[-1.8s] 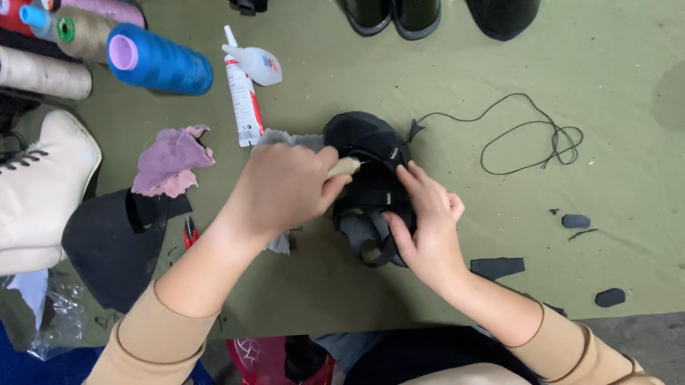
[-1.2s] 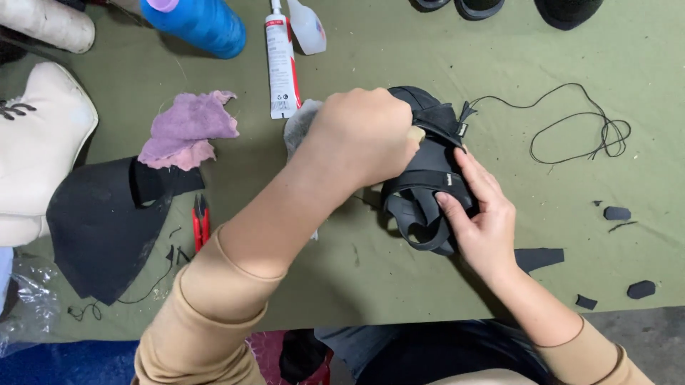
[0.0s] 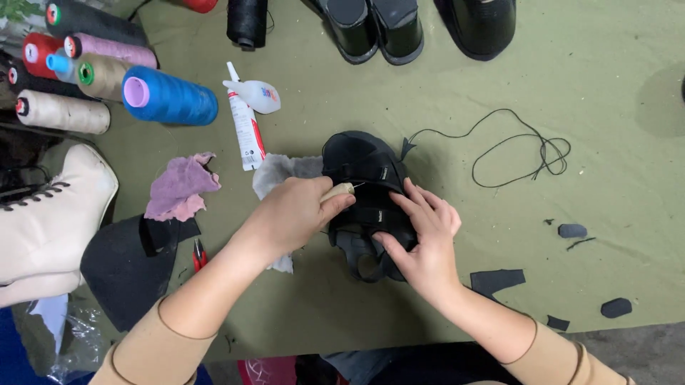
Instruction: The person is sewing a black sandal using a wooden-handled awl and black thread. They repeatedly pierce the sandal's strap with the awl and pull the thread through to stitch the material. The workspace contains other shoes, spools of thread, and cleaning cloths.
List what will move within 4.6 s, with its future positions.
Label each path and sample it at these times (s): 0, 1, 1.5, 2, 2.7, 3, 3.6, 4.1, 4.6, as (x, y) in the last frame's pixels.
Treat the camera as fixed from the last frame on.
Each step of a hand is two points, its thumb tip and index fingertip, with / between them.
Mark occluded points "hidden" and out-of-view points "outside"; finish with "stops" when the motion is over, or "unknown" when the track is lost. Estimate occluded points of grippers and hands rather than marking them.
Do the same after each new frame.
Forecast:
wooden-handled awl: (338, 192) (350, 190) (355, 185) (352, 181) (353, 184) (354, 185) (361, 180) (362, 179) (347, 188)
left hand: (345, 194)/(323, 210) (359, 198)/(329, 200) (364, 190)/(335, 201) (363, 187)/(332, 201) (364, 190)/(332, 201) (368, 187)/(337, 208) (370, 191)/(338, 189) (370, 190)/(337, 187) (356, 199)/(333, 194)
right hand: (374, 233)/(392, 195) (380, 229)/(401, 180) (382, 229)/(400, 180) (382, 227)/(400, 179) stops

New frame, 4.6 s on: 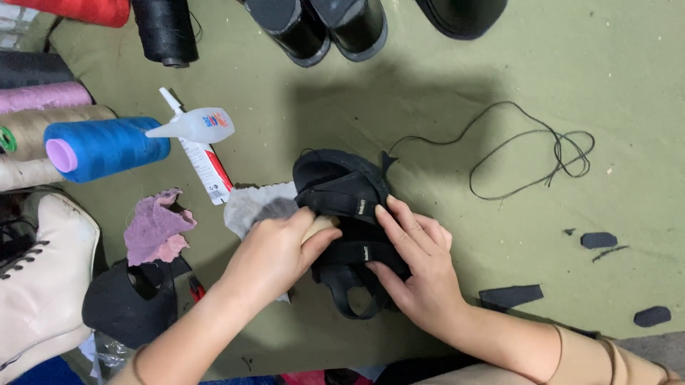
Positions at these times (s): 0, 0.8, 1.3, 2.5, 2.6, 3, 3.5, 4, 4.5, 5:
black sandal: (348, 229) (318, 278) (315, 263) (306, 262) (307, 265) (307, 268) (305, 272) (308, 272) (305, 265) (311, 255)
wooden-handled awl: (322, 225) (309, 244) (301, 257) (290, 269) (287, 269) (281, 266) (291, 270) (280, 272) (272, 268) (276, 254)
left hand: (334, 237)/(307, 233) (301, 284)/(292, 272) (313, 269)/(291, 275) (294, 266)/(278, 286) (293, 274)/(277, 283) (284, 277)/(281, 271) (300, 278)/(291, 281) (289, 278)/(274, 289) (281, 281)/(259, 282) (284, 263)/(263, 265)
right hand: (371, 263)/(378, 214) (358, 304)/(333, 293) (362, 276)/(344, 246) (344, 268)/(314, 248) (345, 270)/(314, 251) (340, 274)/(311, 253) (340, 278)/(304, 256) (338, 276)/(306, 255) (342, 267)/(312, 250) (349, 259)/(318, 242)

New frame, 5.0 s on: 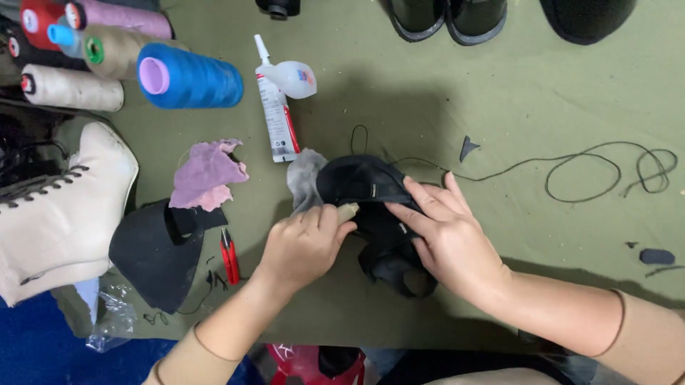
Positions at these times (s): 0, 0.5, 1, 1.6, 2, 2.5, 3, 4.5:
black sandal: (380, 220) (387, 220) (390, 213) (390, 211) (388, 213) (385, 213) (385, 216) (406, 281)
wooden-handled awl: (346, 212) (347, 210) (355, 209) (361, 201) (361, 198) (363, 201) (364, 201) (351, 272)
long black thread: (573, 171) (573, 171) (573, 171) (573, 171) (573, 171) (573, 171) (573, 171) (481, 171)
left hand: (354, 222)/(328, 220) (352, 218)/(325, 226) (361, 220)/(334, 223) (368, 210)/(339, 217) (367, 202)/(341, 223) (370, 208)/(343, 217) (372, 205)/(348, 214) (365, 282)/(359, 271)
right hand: (418, 233)/(392, 208) (431, 234)/(395, 205) (433, 226)/(397, 202) (427, 220)/(397, 201) (435, 226)/(394, 204) (434, 224)/(392, 205) (425, 229)/(390, 210) (474, 193)/(454, 209)

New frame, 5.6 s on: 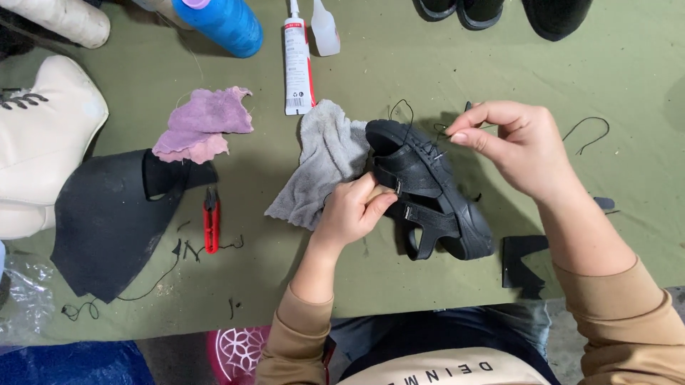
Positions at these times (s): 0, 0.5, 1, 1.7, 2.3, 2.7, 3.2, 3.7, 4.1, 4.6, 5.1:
wooden-handled awl: (381, 191) (381, 189) (381, 189) (381, 187) (381, 187) (381, 188) (381, 188) (381, 187) (382, 187) (384, 186) (401, 183)
long black thread: (455, 133) (453, 142) (452, 141) (452, 141) (453, 140) (453, 141) (453, 140) (454, 136) (467, 133) (469, 129) (533, 129)
left hand: (390, 194)/(384, 190) (390, 192)/(383, 191) (391, 192)/(383, 192) (391, 191)/(382, 191) (390, 191)/(377, 197) (390, 191)/(376, 198) (390, 191)/(375, 197) (390, 190)/(377, 197) (390, 190)/(377, 197) (392, 189)/(382, 195) (408, 187)/(408, 186)
right hand: (453, 135)/(452, 133) (453, 148)/(452, 145) (452, 141)/(451, 140) (452, 141)/(451, 138) (456, 137)/(457, 136) (455, 142)/(455, 138) (449, 149)/(450, 146) (450, 152)/(450, 152) (458, 157)/(450, 153) (491, 152)/(454, 152) (458, 197)/(462, 142)

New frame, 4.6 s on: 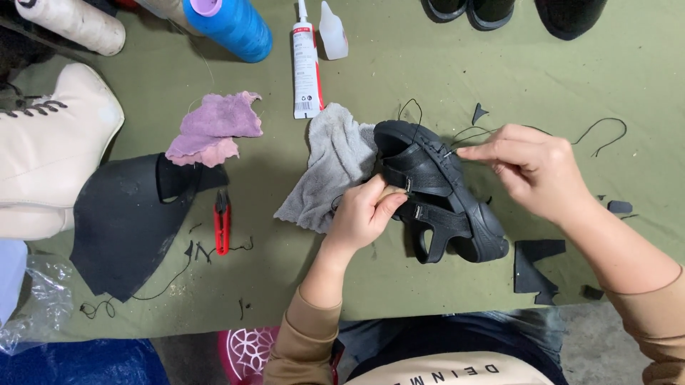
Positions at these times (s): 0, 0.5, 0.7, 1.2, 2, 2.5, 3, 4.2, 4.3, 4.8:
black sandal: (440, 192) (441, 184) (445, 172) (454, 164) (453, 164) (453, 165) (447, 164) (447, 170) stops
wooden-handled awl: (392, 190) (409, 188) (424, 178) (435, 170) (435, 190) (425, 173) (427, 174) (426, 186) (425, 188) (423, 199)
long black thread: (479, 130) (550, 131) stops
left hand: (400, 194)/(390, 200) (416, 192)/(417, 190) (426, 184)/(419, 196) (449, 182)/(421, 191) (428, 175)/(442, 203) (436, 182)/(416, 199) (435, 188)/(414, 201) (427, 195)/(421, 209) (436, 199)/(416, 211) (414, 192)/(433, 216)
right hand: (502, 156)/(464, 156) (467, 202)/(472, 146) (466, 180)/(473, 129) (466, 151)/(479, 130) (470, 147)/(470, 127) (467, 149)/(464, 128) (462, 150)/(466, 126) (461, 156)/(467, 130) (459, 157)/(465, 137) (459, 157)/(464, 140)

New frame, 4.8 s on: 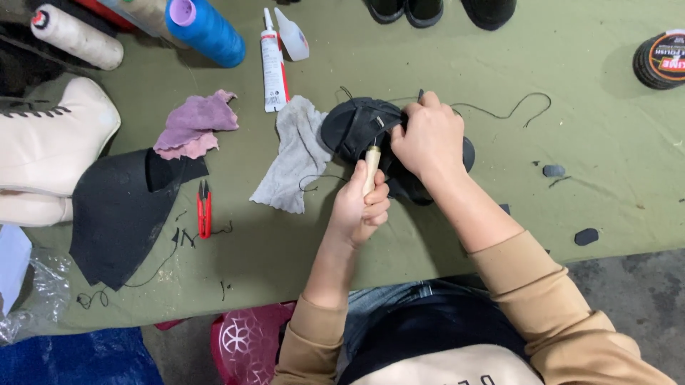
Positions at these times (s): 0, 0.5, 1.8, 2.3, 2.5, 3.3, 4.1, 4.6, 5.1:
wooden-handled awl: (370, 166) (371, 166) (373, 174) (370, 179) (374, 191) (371, 199) (368, 174) (364, 164) (366, 165)
left hand: (362, 160)/(380, 180) (364, 162)/(380, 182) (364, 170)/(383, 188) (363, 174)/(381, 193) (365, 186)/(383, 203) (368, 207)/(376, 228) (372, 182)/(362, 189) (368, 174)/(361, 177) (368, 174)/(362, 181)

